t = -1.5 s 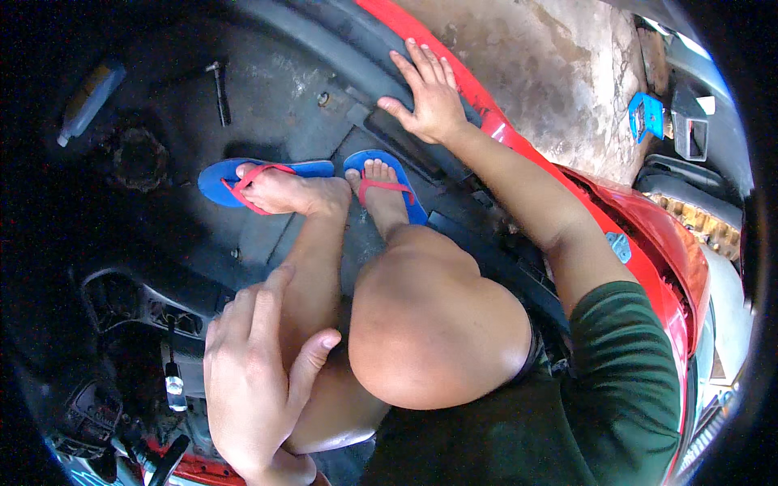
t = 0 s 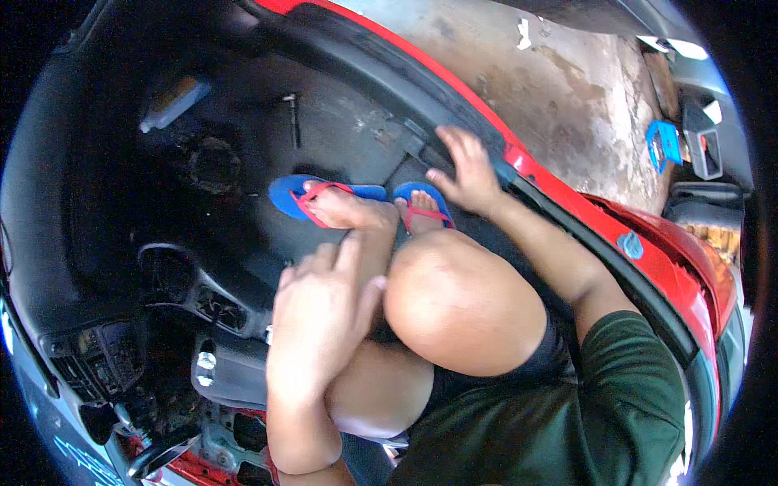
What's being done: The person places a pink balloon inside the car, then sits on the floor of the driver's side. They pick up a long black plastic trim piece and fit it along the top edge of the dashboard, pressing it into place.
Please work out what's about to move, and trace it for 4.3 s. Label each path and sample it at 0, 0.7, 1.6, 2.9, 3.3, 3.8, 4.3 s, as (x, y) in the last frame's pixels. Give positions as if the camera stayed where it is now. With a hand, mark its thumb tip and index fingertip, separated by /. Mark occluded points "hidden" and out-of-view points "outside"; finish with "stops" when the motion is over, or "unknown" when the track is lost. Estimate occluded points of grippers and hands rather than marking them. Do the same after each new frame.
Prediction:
black plastic pillar trim panel: (553, 277) (553, 277) (627, 319) (675, 367) (672, 351) (670, 353) (672, 360)
left hand: (369, 284)/(355, 240) (328, 323)/(303, 295) (331, 325)/(316, 301) (660, 358)/(707, 318) (660, 362)/(703, 329) (667, 368)/(693, 325) (682, 365)/(696, 309)
right hand: (432, 175)/(442, 130) (507, 271)/(513, 263) (623, 297)/(641, 274) (594, 311)/(603, 280) (676, 372)/(680, 352) (682, 376)/(695, 341) (683, 383)/(693, 351)

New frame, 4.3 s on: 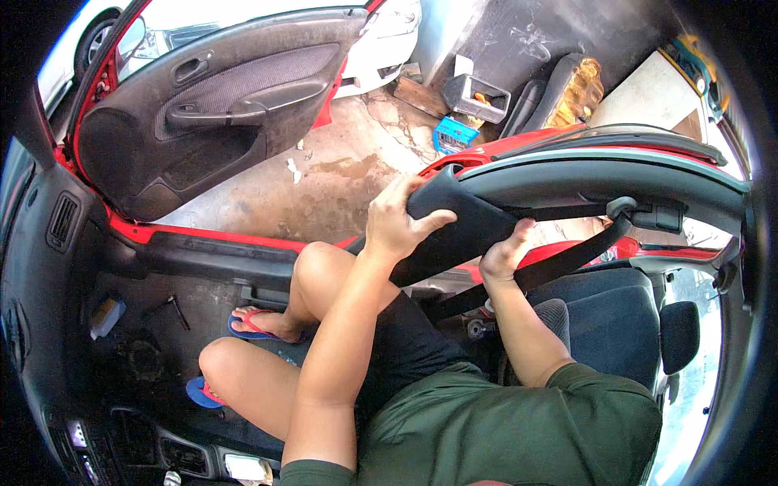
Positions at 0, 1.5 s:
black plastic pillar trim panel: (455, 231) (417, 242)
left hand: (460, 219)/(422, 188) (200, 334)/(183, 322)
right hand: (526, 221)/(518, 202) (313, 319)/(314, 324)

